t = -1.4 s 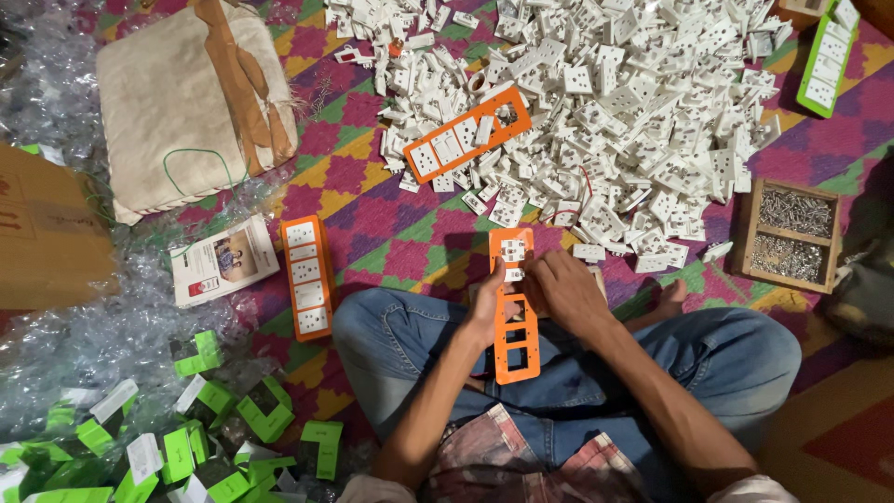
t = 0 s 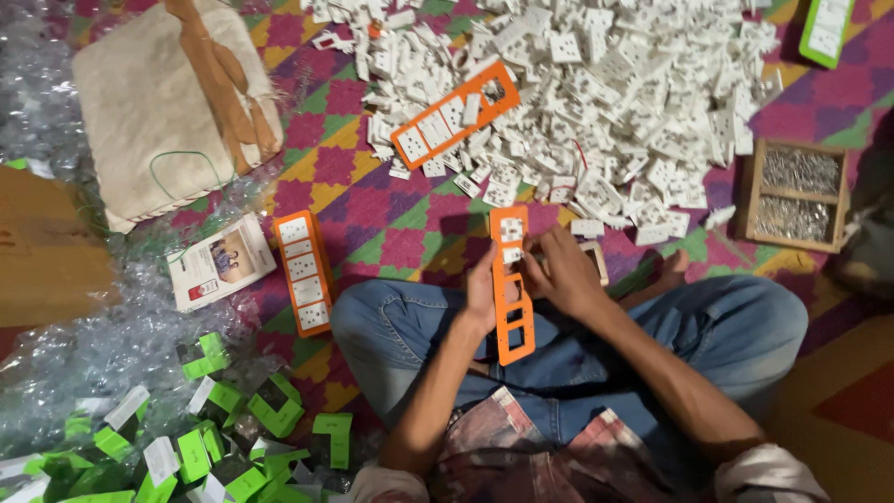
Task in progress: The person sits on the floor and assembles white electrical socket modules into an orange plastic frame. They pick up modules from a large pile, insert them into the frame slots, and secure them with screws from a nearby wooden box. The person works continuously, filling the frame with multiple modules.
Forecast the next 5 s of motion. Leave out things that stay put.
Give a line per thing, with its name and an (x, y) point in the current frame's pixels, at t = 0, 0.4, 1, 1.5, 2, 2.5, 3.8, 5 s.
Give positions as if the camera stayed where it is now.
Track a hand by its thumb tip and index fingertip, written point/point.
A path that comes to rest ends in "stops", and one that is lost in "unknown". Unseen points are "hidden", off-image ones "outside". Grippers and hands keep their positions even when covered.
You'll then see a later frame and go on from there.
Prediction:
orange plastic frame with white socket modules: (511, 284) (530, 291) (528, 297) (526, 304) (521, 307) (521, 308) (522, 303) (520, 285)
left hand: (490, 250)/(521, 245) (529, 273)/(526, 245) (536, 277)/(527, 249) (533, 283)/(525, 250) (529, 286)/(522, 253) (530, 286)/(521, 253) (528, 278)/(515, 248) (527, 269)/(499, 247)
right hand: (529, 260)/(534, 246) (681, 175)/(688, 168) (765, 160)/(781, 158) (757, 173)/(765, 176) (752, 179)/(771, 177) (744, 187)/(771, 181) (792, 145)/(788, 145) (541, 268)/(542, 267)

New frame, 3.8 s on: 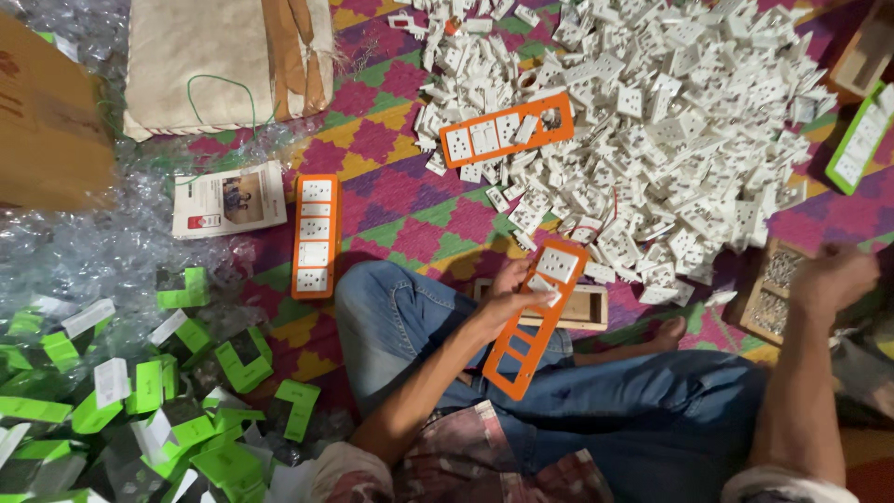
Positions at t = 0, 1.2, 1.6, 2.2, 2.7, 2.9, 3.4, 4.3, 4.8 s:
orange plastic frame with white socket modules: (535, 319) (540, 301) stops
left hand: (549, 296)/(541, 265) (551, 287)/(530, 259) (549, 287)/(528, 257) (549, 286)/(530, 256) (542, 284)/(528, 257) (541, 281)/(527, 256) stops
right hand: (821, 243)/(817, 242) (564, 290)/(565, 289) (565, 286)/(567, 286) (559, 287)/(562, 288) (552, 294)/(556, 291) (550, 291)/(556, 289) (549, 293)/(556, 285) (570, 285)/(564, 276) (566, 287)/(564, 283)

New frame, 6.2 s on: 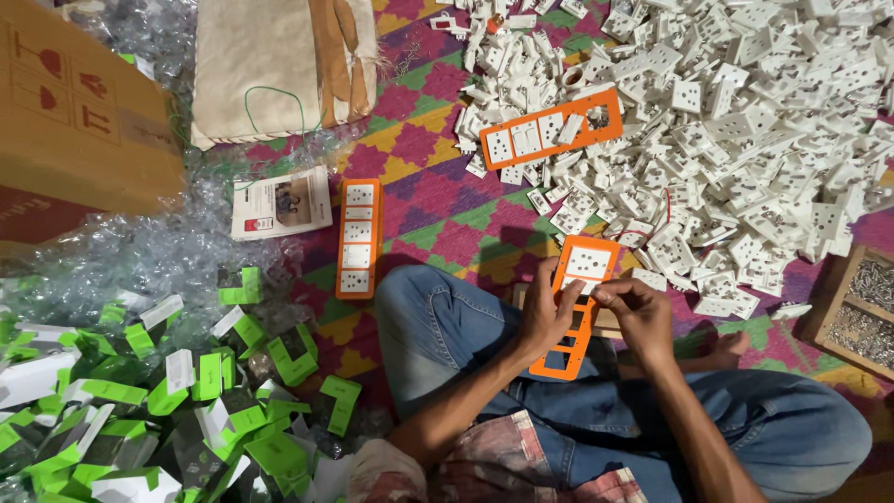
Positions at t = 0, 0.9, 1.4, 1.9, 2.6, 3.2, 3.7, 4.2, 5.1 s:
right hand: (602, 293)/(601, 291) (600, 296)/(600, 293) (600, 297)/(601, 295) (602, 295)/(603, 291) (602, 292)/(607, 291) (602, 294)/(627, 287) (597, 286)/(588, 279) (597, 282)/(589, 275) (602, 284)/(597, 266)

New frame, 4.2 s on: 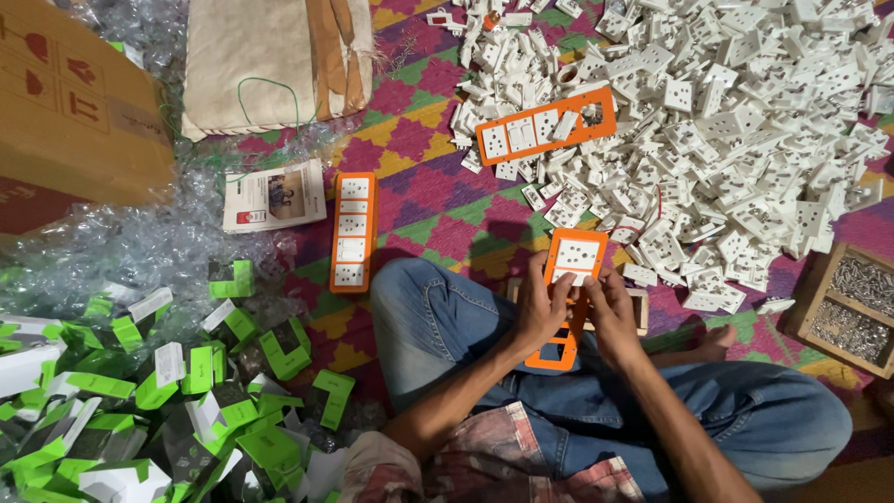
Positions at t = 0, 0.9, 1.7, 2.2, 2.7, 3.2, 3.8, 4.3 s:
left hand: (570, 278)/(558, 255) (579, 281)/(549, 242) (591, 310)/(575, 255) (585, 297)/(582, 281) (567, 284)/(564, 272) (578, 292)/(571, 276) (581, 302)/(575, 285) (579, 298)/(577, 283)
right hand: (590, 279)/(582, 272) (595, 281)/(590, 263) (591, 284)/(593, 276) (587, 283)/(595, 274) (740, 256)/(733, 254) (581, 282)/(594, 273) (584, 291)/(589, 276) (587, 292)/(596, 283)

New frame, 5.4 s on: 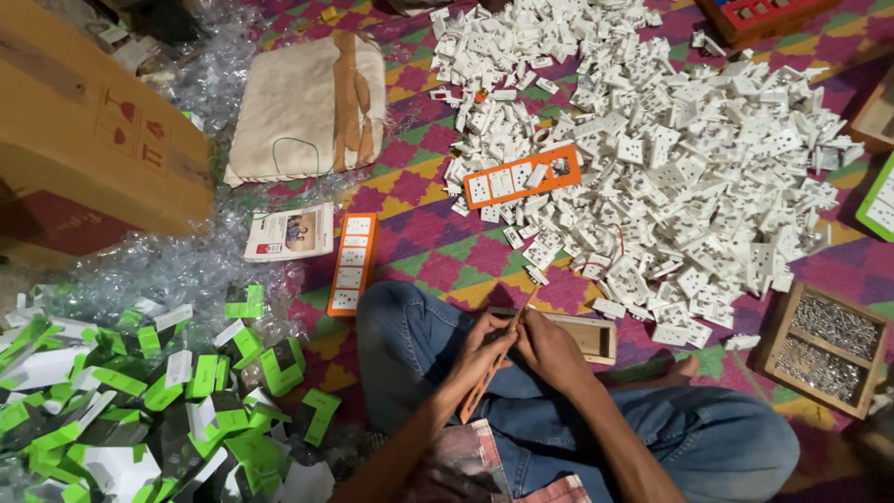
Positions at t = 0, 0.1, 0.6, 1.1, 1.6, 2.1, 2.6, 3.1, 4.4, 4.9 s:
orange plastic frame with white socket modules: (497, 356) (497, 357) (493, 355) (497, 353) (501, 351) (502, 353) (501, 354) (504, 347) (517, 333) (521, 347)
left hand: (512, 336)/(510, 330) (512, 336)/(510, 330) (508, 328)/(504, 324) (517, 328)/(516, 323) (520, 332)/(519, 321) (520, 331)/(520, 322) (519, 330)/(519, 325) (525, 330)/(524, 317) (521, 319)/(528, 301) (527, 327)/(537, 313)
right hand: (516, 335)/(522, 319) (515, 334)/(522, 321) (510, 332)/(518, 322) (521, 328)/(532, 322) (527, 328)/(532, 319) (525, 327)/(533, 320) (524, 329)/(534, 322) (531, 321)/(537, 315) (547, 313)/(551, 300) (540, 324)/(550, 309)

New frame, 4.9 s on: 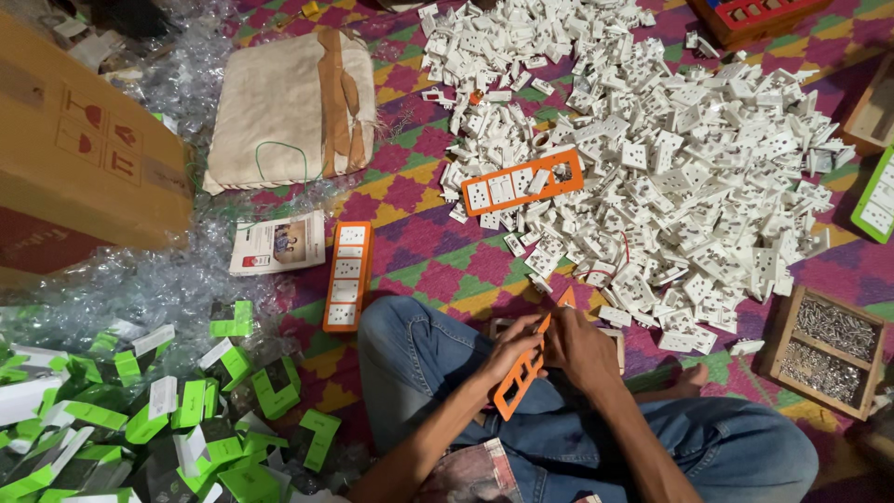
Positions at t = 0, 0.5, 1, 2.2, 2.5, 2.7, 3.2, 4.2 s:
right hand: (551, 332)/(560, 316) (554, 331)/(563, 319) (549, 330)/(558, 315) (550, 324)/(556, 313) (551, 325)/(558, 317) (557, 323)/(563, 313) (647, 294)/(652, 284) (556, 337)/(565, 325)

